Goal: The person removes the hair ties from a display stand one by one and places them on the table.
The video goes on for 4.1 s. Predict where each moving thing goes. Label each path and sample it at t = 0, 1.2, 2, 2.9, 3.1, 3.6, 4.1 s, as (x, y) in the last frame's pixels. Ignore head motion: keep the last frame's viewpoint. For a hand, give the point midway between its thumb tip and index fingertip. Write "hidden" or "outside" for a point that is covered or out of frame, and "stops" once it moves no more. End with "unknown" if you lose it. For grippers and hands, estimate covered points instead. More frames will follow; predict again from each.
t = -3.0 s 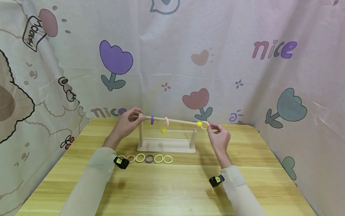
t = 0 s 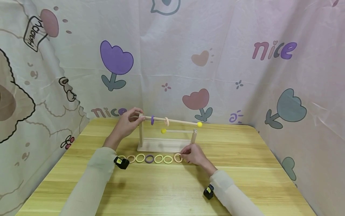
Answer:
right hand: (177, 157) (176, 158) (177, 158) (175, 142) (174, 138) (170, 129) (166, 125)

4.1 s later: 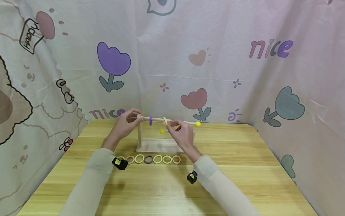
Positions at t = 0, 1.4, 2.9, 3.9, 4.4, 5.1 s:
peach hair tie: (165, 121) (171, 123) (191, 125) (199, 124) (200, 125) (206, 123)
right hand: (165, 125) (170, 124) (191, 125) (200, 125) (201, 124) (207, 124)

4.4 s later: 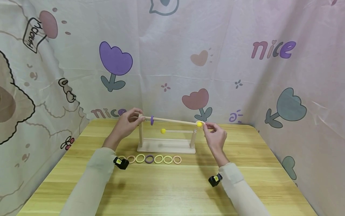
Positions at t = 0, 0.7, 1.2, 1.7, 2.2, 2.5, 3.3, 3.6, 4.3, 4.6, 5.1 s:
peach hair tie: (201, 125) (207, 123) (201, 129) (196, 138) (192, 143) (191, 146) (187, 152) (186, 156) (186, 158) stops
right hand: (202, 124) (209, 124) (202, 129) (196, 136) (190, 142) (189, 145) (186, 151) (185, 154) (184, 157) stops

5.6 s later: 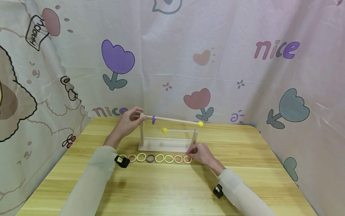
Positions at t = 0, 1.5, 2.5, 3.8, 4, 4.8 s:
purple hair tie: (154, 120) (154, 120) (153, 120) (162, 120) (164, 121) (174, 122)
right hand: (185, 156) (162, 131) (148, 125) (161, 123) (163, 123) (174, 124)

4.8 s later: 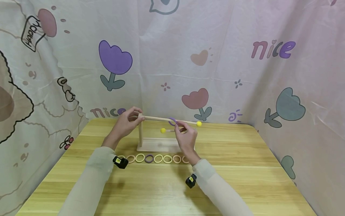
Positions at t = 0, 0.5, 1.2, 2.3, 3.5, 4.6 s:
purple hair tie: (172, 122) (179, 122) (187, 123) (196, 124) (204, 126) (197, 141)
right hand: (173, 124) (179, 124) (187, 125) (197, 126) (206, 127) (198, 142)

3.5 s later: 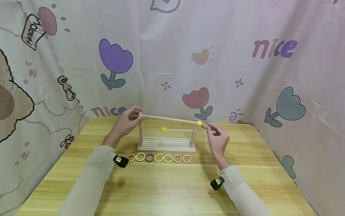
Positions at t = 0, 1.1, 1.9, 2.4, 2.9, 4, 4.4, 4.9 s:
purple hair tie: (204, 125) (197, 140) (193, 152) (195, 156) stops
right hand: (206, 126) (198, 141) (194, 151) (196, 155) (196, 156) stops

